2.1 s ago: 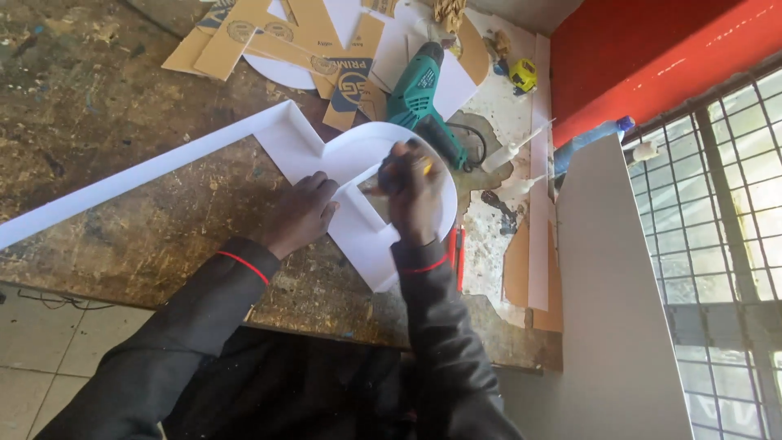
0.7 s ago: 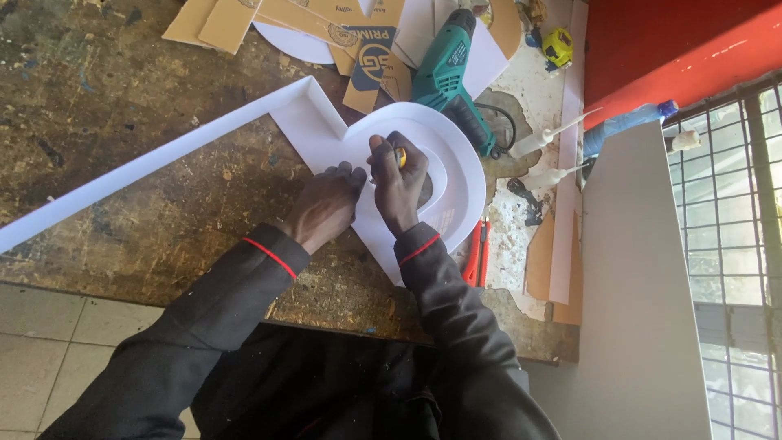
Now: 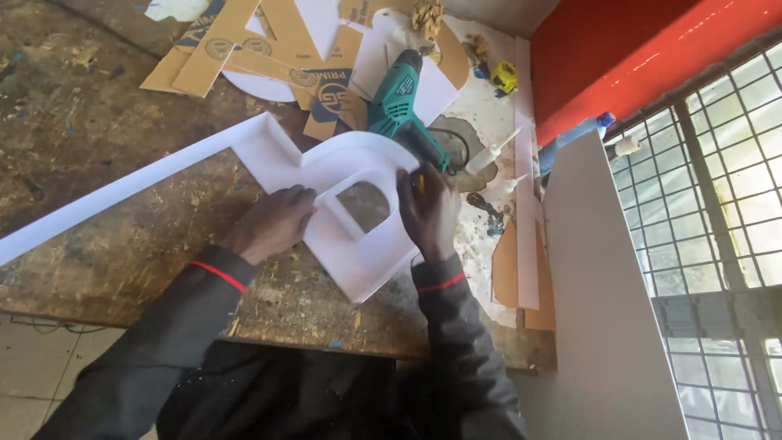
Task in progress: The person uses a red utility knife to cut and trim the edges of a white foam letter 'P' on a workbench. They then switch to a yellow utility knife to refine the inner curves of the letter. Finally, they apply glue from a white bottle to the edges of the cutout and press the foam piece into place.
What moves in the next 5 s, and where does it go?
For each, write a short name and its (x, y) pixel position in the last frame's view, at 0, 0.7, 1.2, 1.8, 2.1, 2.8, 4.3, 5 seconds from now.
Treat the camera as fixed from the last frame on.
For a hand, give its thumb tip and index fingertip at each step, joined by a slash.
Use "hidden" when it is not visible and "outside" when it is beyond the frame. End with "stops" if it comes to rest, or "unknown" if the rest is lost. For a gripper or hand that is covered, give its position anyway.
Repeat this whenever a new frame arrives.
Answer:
white foam letter P: (323, 181) (303, 188) (302, 190) (302, 189) (302, 189) (302, 189) (299, 198) (298, 205)
yellow utility knife: (420, 183) (458, 208) stops
left hand: (308, 210)/(311, 208) (295, 221)/(297, 214) (292, 218)/(294, 223) (290, 218)/(298, 220) (290, 219)/(296, 222) (291, 215)/(297, 221) (284, 195)/(290, 174) (284, 196)/(287, 180)
right hand: (400, 170)/(413, 186) (336, 219)/(319, 195) (310, 209)/(304, 205) (312, 209)/(307, 207) (313, 207)/(307, 207) (313, 208)/(306, 206) (310, 207)/(303, 204) (318, 195)/(307, 185)

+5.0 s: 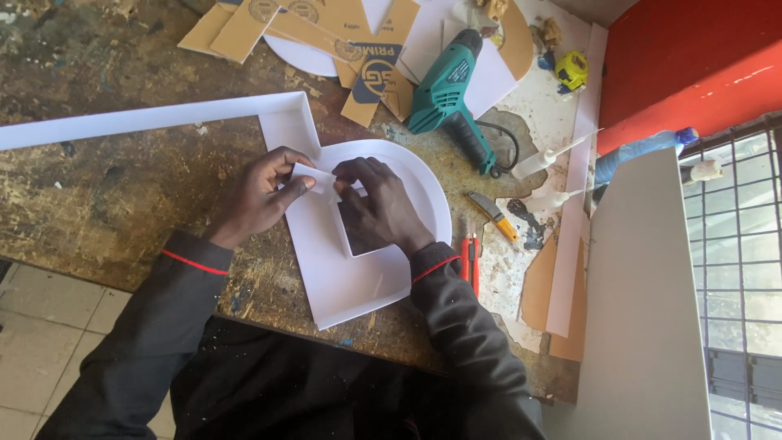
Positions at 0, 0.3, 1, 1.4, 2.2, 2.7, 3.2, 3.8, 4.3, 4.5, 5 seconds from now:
white foam letter P: (323, 196) (333, 199) (334, 179) (332, 181) (338, 179) (333, 181) (325, 173) stops
white glue bottle: (547, 200) (547, 200) (547, 200) (547, 200) (557, 198) (404, 185) (389, 192) (390, 193) (390, 192) (390, 191) (397, 192)
small white foam offcut: (313, 180) (341, 175) (614, 64) hidden hidden hidden hidden hidden hidden hidden hidden
left hand: (310, 184)/(314, 167) (333, 194)/(331, 169) (325, 195)/(330, 189) (325, 193)/(332, 193) (342, 215)/(334, 196) (334, 211)/(329, 195) (334, 207)/(329, 192) (334, 205)/(328, 188) stops
right hand: (345, 188)/(334, 175) (362, 184)/(359, 179) (502, 191)/(492, 175) (474, 188)/(470, 178) (548, 191)/(566, 178) (382, 194)/(400, 160) (374, 193)/(391, 181) (376, 193)/(390, 181) (375, 193)/(392, 182) (376, 192)/(392, 179) (384, 192)/(398, 183)

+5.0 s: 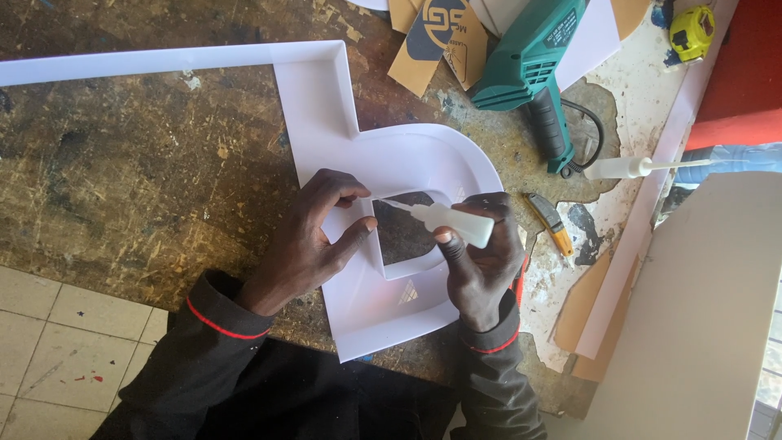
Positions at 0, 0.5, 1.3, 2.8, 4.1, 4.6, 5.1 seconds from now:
white foam letter P: (364, 175) (365, 176) (367, 179) (378, 195) (328, 171) (336, 170) (327, 169)
white glue bottle: (458, 224) (494, 218) (601, 201) (562, 183) stops
left hand: (372, 222)/(369, 193) (371, 223)/(371, 202) (367, 221)/(365, 200) (376, 220)/(371, 198) (345, 202)/(331, 190) (344, 195)/(327, 188) (348, 191)/(327, 185)
right hand: (442, 226)/(460, 209) (481, 225)/(508, 195) (589, 207)/(614, 197) (373, 296)/(392, 211) (386, 240)/(400, 171) (403, 244)/(421, 186) (535, 315)/(552, 292)

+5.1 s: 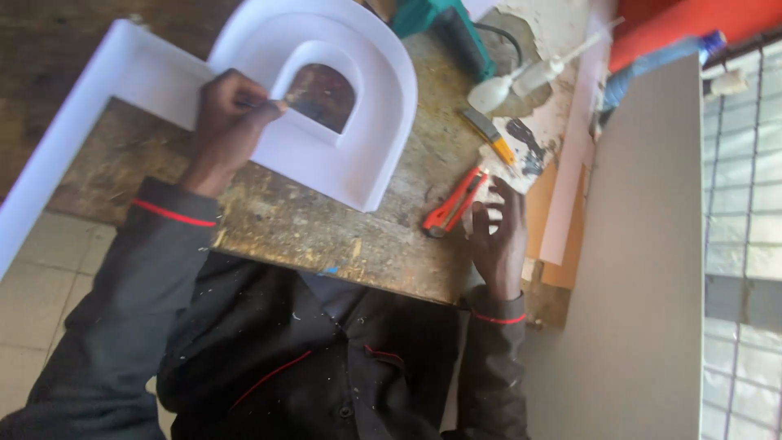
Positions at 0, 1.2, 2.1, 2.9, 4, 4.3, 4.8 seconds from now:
white foam letter P: (262, 83) (241, 99) stops
red utility knife: (456, 202) (299, 171) (313, 169) (319, 167) (326, 163) (326, 167) (334, 153)
left hand: (285, 104)/(266, 101) (232, 163)/(236, 109) (247, 165)/(233, 109) (249, 160)/(231, 107) stops
right hand: (480, 205)/(491, 181) (288, 174)/(269, 152) (295, 169)/(262, 154) (297, 164)/(266, 145) (292, 167)/(274, 135) (298, 168)/(275, 139) (309, 155)/(281, 126)

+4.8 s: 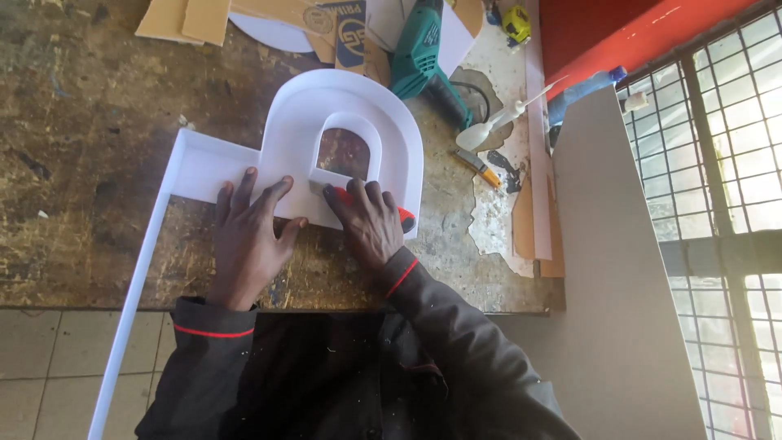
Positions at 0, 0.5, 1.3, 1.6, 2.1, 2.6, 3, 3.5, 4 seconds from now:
red utility knife: (362, 203) (355, 208) (355, 194) (396, 218) (459, 208) (433, 207) stops
left hand: (306, 221)/(288, 183) (305, 220)/(288, 179) (303, 221)/(287, 182) (314, 221)/(284, 179) (363, 250)/(363, 226) (303, 199)/(292, 176) (331, 227)/(320, 186) (307, 224)/(308, 207) (284, 230)/(303, 214)
right hand: (352, 210)/(328, 190) (341, 217)/(321, 192) (348, 200)/(340, 180) (402, 213)/(391, 193) (461, 214)/(467, 199) (426, 207)/(440, 192) (424, 205)/(438, 191) stops

